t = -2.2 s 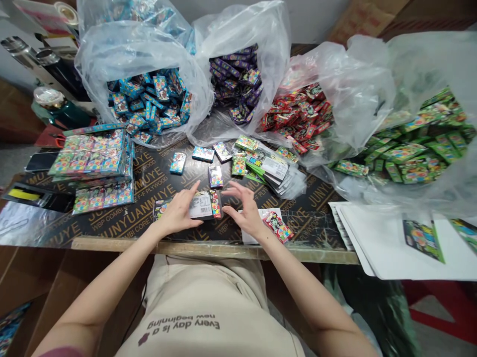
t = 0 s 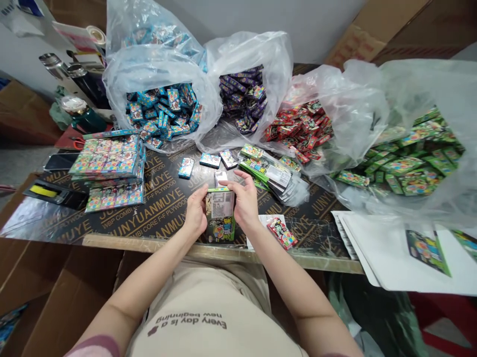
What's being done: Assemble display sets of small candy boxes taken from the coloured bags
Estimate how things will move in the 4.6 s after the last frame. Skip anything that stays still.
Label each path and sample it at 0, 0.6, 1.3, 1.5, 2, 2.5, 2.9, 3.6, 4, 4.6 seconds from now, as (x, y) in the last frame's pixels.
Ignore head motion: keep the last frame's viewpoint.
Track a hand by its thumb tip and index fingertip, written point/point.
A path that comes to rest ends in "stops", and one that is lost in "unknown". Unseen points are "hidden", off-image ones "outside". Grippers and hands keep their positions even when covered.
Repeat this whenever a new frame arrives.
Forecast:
printed display sleeve: (221, 215) (234, 219) (240, 221) (241, 221) (245, 221) (242, 220) (242, 221) (237, 217) (208, 207) (224, 208)
green candy box: (220, 191) (228, 194) (235, 199) (237, 199) (237, 199) (238, 200) (232, 198) (229, 192) hidden hidden
left hand: (208, 186)/(211, 191) (223, 194)/(220, 190) (229, 198)/(231, 200) (229, 198)/(238, 200) (228, 199)/(237, 200) (229, 198)/(237, 200) (227, 199)/(226, 203) (219, 195)/(223, 193) (207, 227)/(218, 210) (218, 202)/(224, 193)
right hand: (232, 179)/(237, 172) (240, 190)/(238, 189) (256, 198)/(247, 193) (261, 208)/(260, 207) (260, 215)/(261, 218) (266, 212)/(266, 215) (239, 194)/(246, 177) (253, 186)/(252, 178) (264, 212)/(266, 216) (269, 212)/(268, 211)

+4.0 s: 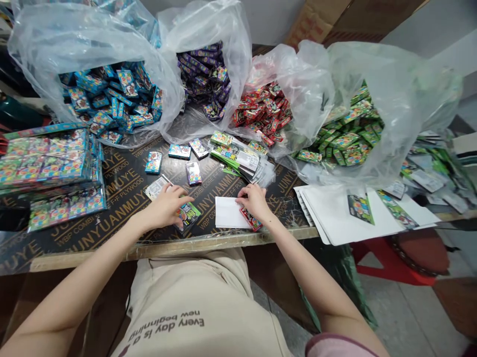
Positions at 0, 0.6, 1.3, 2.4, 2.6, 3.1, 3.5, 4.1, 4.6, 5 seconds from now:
printed display sleeve: (174, 203) (175, 206) (163, 223) (146, 230) (152, 227) (50, 219) (55, 208) (50, 207) stops
printed display sleeve: hidden hidden hidden hidden hidden hidden (234, 160) (162, 176) (172, 216) (174, 217)
left hand: (182, 221)/(191, 202) (185, 196)/(191, 185) (184, 202)/(186, 198) (178, 201)/(170, 205) (182, 205)/(171, 193) (88, 222)/(98, 204) (99, 214)/(97, 198) (172, 186)/(188, 175) (176, 223)/(192, 202) (178, 230)/(192, 207)
right hand: (237, 197)/(239, 200) (241, 196)/(240, 195) (200, 201)/(193, 194) (170, 197)/(167, 177) (171, 197)/(175, 177) (193, 180)/(194, 176) (229, 165)/(234, 152) (179, 207)/(166, 193) (183, 198)/(190, 176) (184, 223)/(181, 205)

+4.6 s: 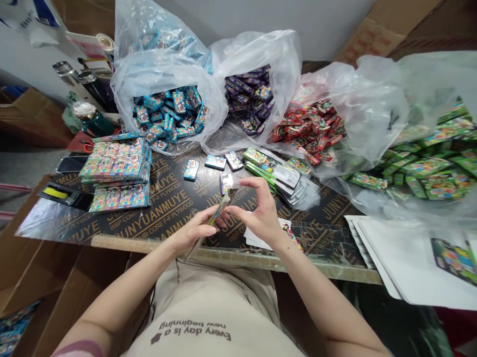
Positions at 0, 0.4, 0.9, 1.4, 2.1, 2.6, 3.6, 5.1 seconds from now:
printed display sleeve: (211, 222) (213, 224) (214, 221) (220, 208) (222, 225) (225, 226) (191, 210) (188, 217)
blue candy box: (215, 162) (215, 162) (215, 162) (215, 162) (215, 162) (215, 162) (214, 161) (227, 213)
left hand: (215, 230)/(229, 213) (217, 237)/(229, 218) (212, 215)/(204, 229) (217, 217)/(215, 213) (217, 202)/(219, 203) (223, 210)/(222, 206) (163, 200)/(160, 195) (198, 235)/(209, 202)
right hand: (223, 207)/(232, 188) (221, 232)/(219, 214) (220, 205)/(220, 198) (225, 217)/(224, 205) (234, 201)/(234, 197) (237, 206)/(235, 204) (217, 170)/(220, 154) (229, 225)/(229, 201)

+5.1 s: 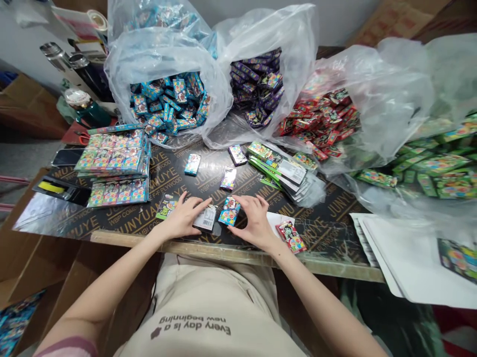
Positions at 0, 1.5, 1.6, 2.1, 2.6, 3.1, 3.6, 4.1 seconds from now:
printed display sleeve: (189, 213) (193, 214) (194, 213) (198, 209) (203, 207) (187, 209) stops
purple candy box: (228, 178) (233, 212) (237, 213) (243, 209) (242, 203) hidden hidden hidden
left hand: (199, 231)/(211, 198) (210, 224)/(221, 190) (211, 224)/(220, 189) (213, 222)/(219, 183) (216, 219)/(219, 180) (205, 216)/(213, 188) (223, 193)/(221, 199) (199, 219)/(201, 183)
right hand: (231, 222)/(232, 197) (231, 227)/(225, 198) (234, 227)/(227, 199) (239, 225)/(234, 198) (234, 216)/(235, 184) (305, 123)/(306, 116) (226, 211)/(227, 180) (224, 214)/(224, 191)

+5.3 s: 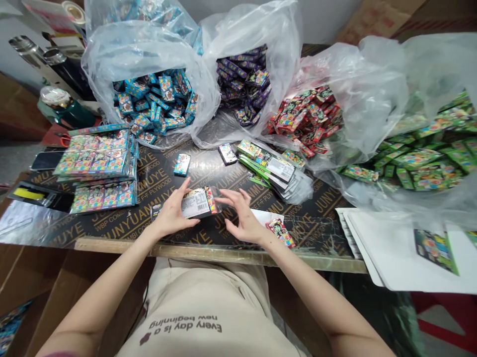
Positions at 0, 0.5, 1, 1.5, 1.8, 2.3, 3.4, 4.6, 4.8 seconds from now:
printed display sleeve: (183, 206) (179, 209) (174, 213) (179, 209) (192, 205) (214, 221) (218, 226) stops
green candy box: hidden (241, 152) (208, 199) (215, 207) (210, 189) (213, 193) (223, 201) (231, 206) (230, 206)
left hand: (197, 219)/(189, 178) (199, 214)/(196, 184) (212, 205)/(211, 209) (190, 224)/(193, 186) (203, 217)/(193, 179) (201, 191)/(205, 195) (216, 202)/(213, 204) (218, 206)/(227, 208) (218, 207)/(219, 211)
right hand: (226, 223)/(217, 194) (240, 161)/(242, 146) (211, 221)/(215, 180) (218, 220)/(216, 191) (221, 214)/(234, 168) (226, 186)/(233, 179) (229, 199)/(232, 200) (282, 209)/(281, 212) (266, 199)/(270, 194)

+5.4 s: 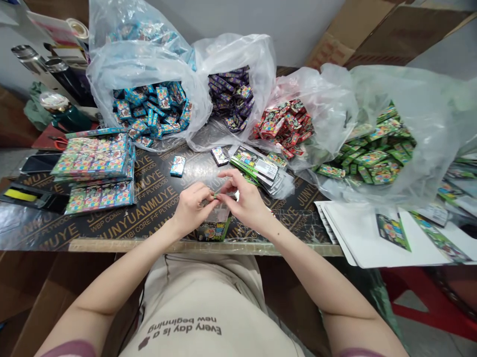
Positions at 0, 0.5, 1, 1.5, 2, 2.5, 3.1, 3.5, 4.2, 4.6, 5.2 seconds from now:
printed display sleeve: (214, 217) (198, 202) (189, 202) (211, 211) (197, 214) (188, 214) (180, 215) (185, 212) (103, 195) stops
folded white paper: (250, 210) (250, 210) (250, 210) (262, 190) (257, 184) (257, 184) (257, 184) (257, 184) (285, 176) (285, 181) (218, 195)
left hand: (219, 199)/(213, 206) (192, 200)/(200, 185) (198, 224)/(208, 211) (207, 190)/(205, 186) (198, 195)/(200, 192) (194, 197)/(199, 196) (196, 200)/(191, 200) (197, 204)/(190, 188) (120, 211)/(121, 195) (177, 205)/(178, 194) (206, 197)/(202, 187)
right hand: (219, 195)/(218, 178) (275, 200)/(275, 200) (271, 210)/(270, 214) (283, 201)/(280, 203) (211, 191)/(221, 182) (213, 178)/(222, 182) (191, 192)/(189, 176) (194, 186)/(197, 176) (276, 188)/(300, 170) (300, 190)/(294, 182) (247, 234)/(241, 199)

